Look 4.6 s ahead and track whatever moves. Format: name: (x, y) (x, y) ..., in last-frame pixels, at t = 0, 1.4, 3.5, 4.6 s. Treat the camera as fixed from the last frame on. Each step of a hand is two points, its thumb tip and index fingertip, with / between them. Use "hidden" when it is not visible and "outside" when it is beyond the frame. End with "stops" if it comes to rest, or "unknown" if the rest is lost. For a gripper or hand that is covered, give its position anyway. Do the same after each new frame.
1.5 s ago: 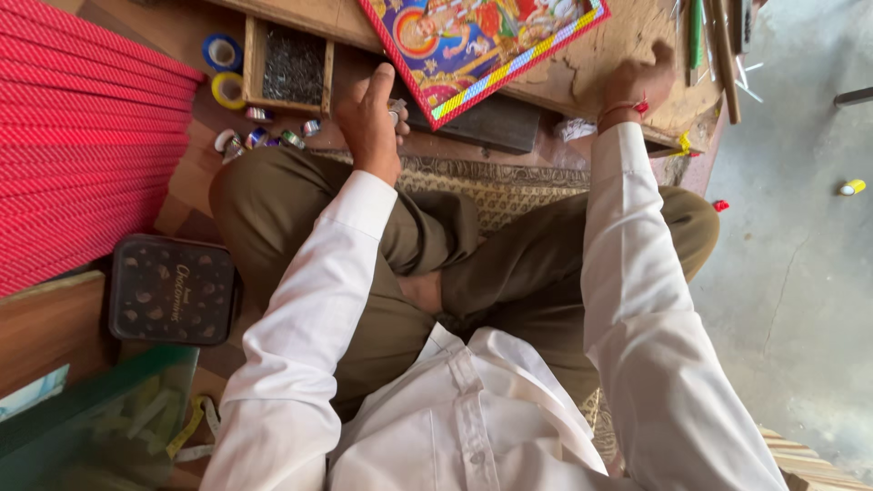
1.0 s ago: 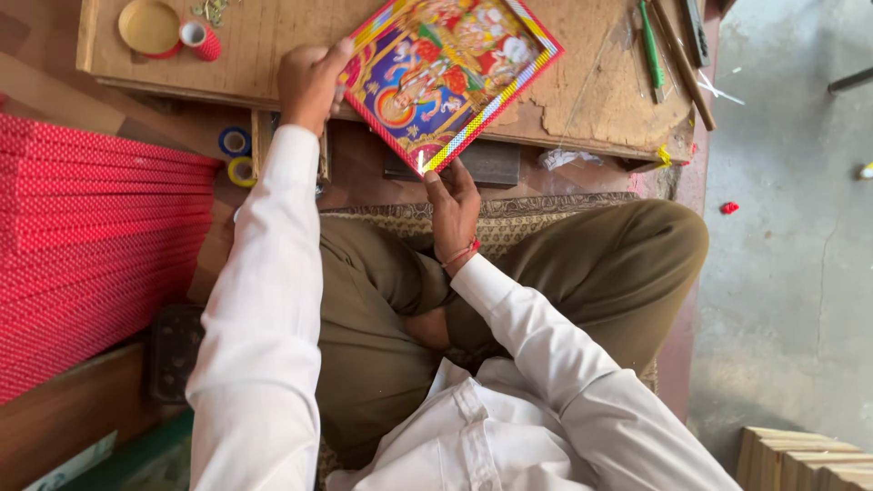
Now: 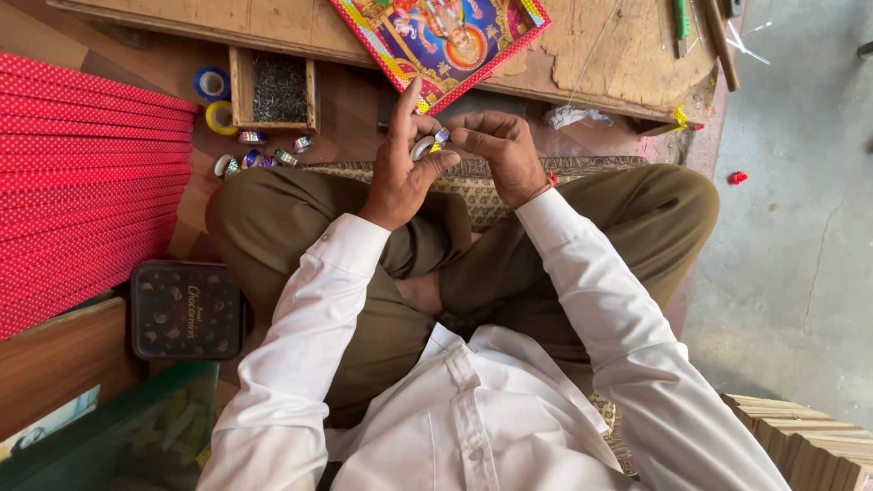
small roll of shiny multicolour tape: (426, 146) (401, 119) (404, 121) hidden
left hand: (459, 159)/(412, 81) (426, 108)/(407, 111) (425, 112)/(410, 111) (431, 104)/(412, 92)
right hand: (461, 135)/(451, 125) (548, 27)/(547, 32) (557, 22)/(565, 21) (593, 18)/(631, 20)

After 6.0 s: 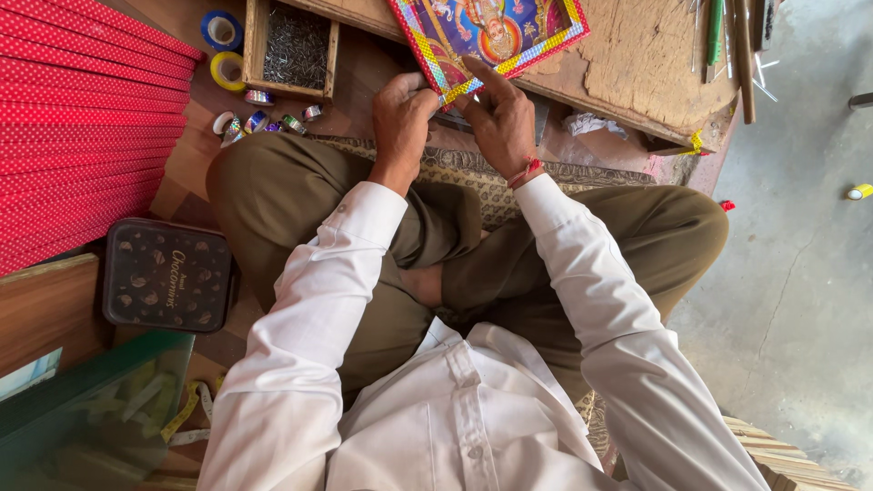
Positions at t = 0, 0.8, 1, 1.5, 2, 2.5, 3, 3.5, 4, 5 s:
red-framed blue deity picture: (484, 20) (484, 20) (484, 20) outside (588, 17) outside outside outside outside outside
small roll of shiny multicolour tape: hidden hidden hidden (451, 131) (375, 84) (417, 112) (433, 112) (436, 120) (473, 98) hidden
small shiny cutting blade: (467, 93) (569, 38) hidden hidden hidden hidden hidden hidden (625, 16) (625, 16)
left hand: (434, 92)/(443, 82) (448, 92)/(443, 101) (455, 92)/(447, 104) (478, 103)/(471, 117) (382, 30)/(389, 34) (425, 63)/(425, 76) (448, 60)/(464, 80) (454, 76)/(464, 91) (484, 49)/(491, 65) (480, 47)/(491, 44)
right hand: (459, 102)/(471, 59) (579, 44)/(602, 10) (630, 31)/(656, 11) (519, 76)/(501, 75) (688, 94)/(669, 67) (574, 87)/(583, 43) outside outside outside outside

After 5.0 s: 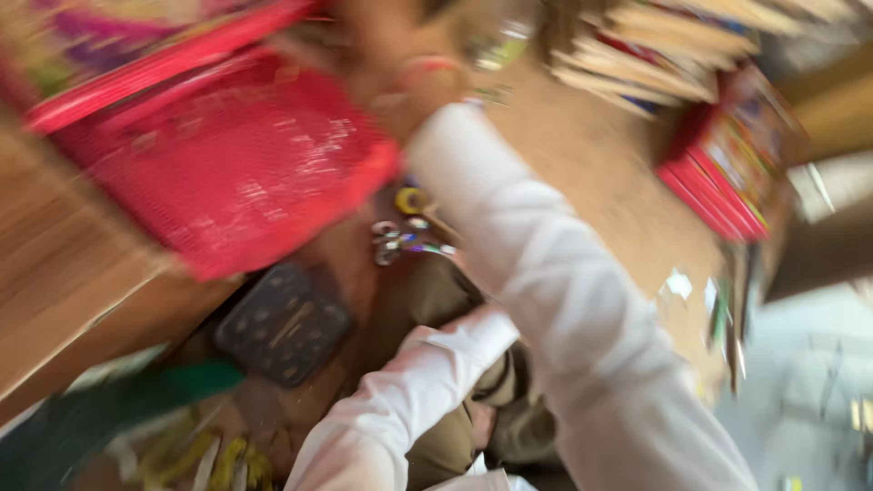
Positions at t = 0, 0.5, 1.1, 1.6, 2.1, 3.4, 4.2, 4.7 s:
red-framed pink deity picture: (136, 34) (576, 176) (602, 216) (597, 215) (645, 257) stops
small roll of shiny multicolour tape: hidden hidden (510, 292) (527, 296) (547, 300) (555, 304) (517, 278) (519, 279)
left hand: (576, 263)/(578, 263) (538, 232)/(534, 241) (526, 261)/(524, 265) (531, 280)/(516, 265) (564, 311)/(556, 252) (572, 321)/(574, 273) (545, 282)/(525, 284) (540, 280)/(530, 273)
right hand: outside (681, 221)/(678, 186) (629, 271)/(621, 259) (603, 259)/(622, 246) (587, 310)/(580, 301) (568, 307)/(561, 305) (636, 266)/(635, 266) (624, 270)/(623, 270)

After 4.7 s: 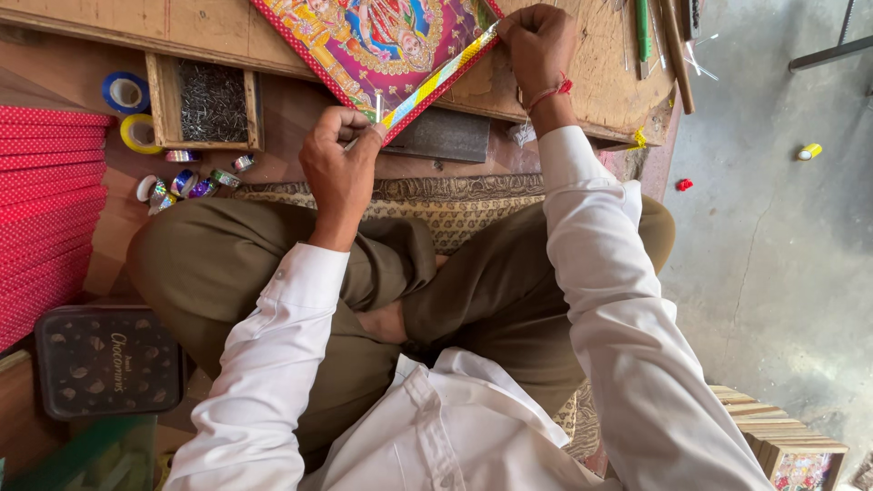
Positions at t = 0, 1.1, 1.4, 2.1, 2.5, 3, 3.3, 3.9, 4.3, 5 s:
red-framed pink deity picture: (375, 30) (375, 30) (375, 30) (375, 30) (375, 30) (375, 30) (375, 30) (375, 30) (375, 30) (384, 6)
small roll of shiny multicolour tape: (353, 140) (357, 136) (356, 134) hidden hidden hidden hidden (373, 141) (356, 147) (342, 122)
left hand: (379, 125)/(365, 123) (379, 127)/(369, 125) (378, 128)/(368, 126) (381, 121)/(356, 102) (383, 113)/(354, 99) (381, 116)/(359, 99) (373, 121)/(363, 105) (371, 119)/(367, 109) (351, 97)/(364, 109) (328, 81)/(332, 81)
right hand: (507, 25)/(505, 27) (512, 25)/(527, 28) unknown

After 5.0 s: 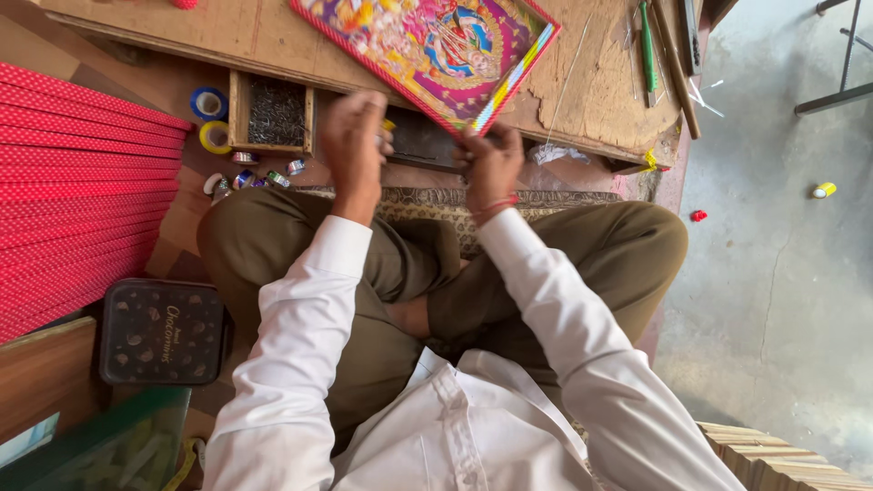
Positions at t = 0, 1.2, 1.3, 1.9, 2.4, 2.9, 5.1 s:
small roll of shiny multicolour tape: (383, 135) (427, 155) (426, 156) (384, 159) hidden hidden hidden
left hand: (375, 99)/(377, 101) (458, 164)/(413, 94) (457, 161)/(418, 103) (414, 143)/(401, 159) (414, 147)/(398, 148) (415, 147)/(409, 145) (420, 147)/(407, 148)
right hand: (470, 123)/(485, 119) (457, 144)/(450, 139) (456, 142)/(452, 141) (544, 28)/(543, 25) (547, 11)/(572, 23) (546, 11)/(565, 23) (515, 40)/(573, 16)

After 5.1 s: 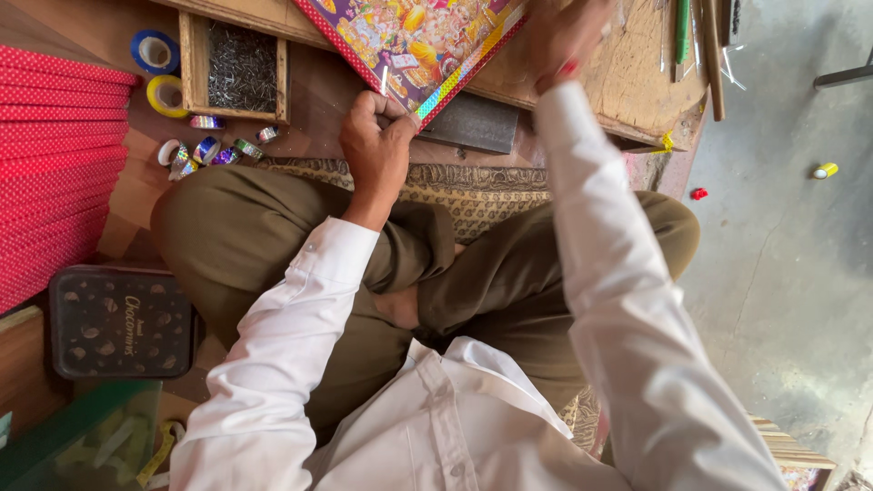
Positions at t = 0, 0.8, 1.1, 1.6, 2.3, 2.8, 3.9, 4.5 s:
red-framed pink deity picture: (409, 27) (409, 27) (409, 27) (409, 27) (409, 27) outside (431, 7) (431, 7)
small roll of shiny multicolour tape: hidden hidden hidden hidden (365, 110) (302, 16) (414, 146) (411, 118)
small shiny cutting blade: hidden hidden hidden (429, 109) (542, 51) hidden hidden hidden
left hand: (413, 114)/(398, 115) (412, 100)/(395, 102) (409, 99)/(396, 99) (400, 103)/(396, 100) (353, 57)/(363, 71) outside (456, 169)/(401, 65) (436, 117)/(419, 129)
right hand: outside (578, 50)/(612, 54) (581, 34)/outside (428, 113)/(433, 64) (533, 43)/(559, 9) (415, 131)/(452, 81) (454, 132)/(440, 124) (466, 93)/(462, 100)

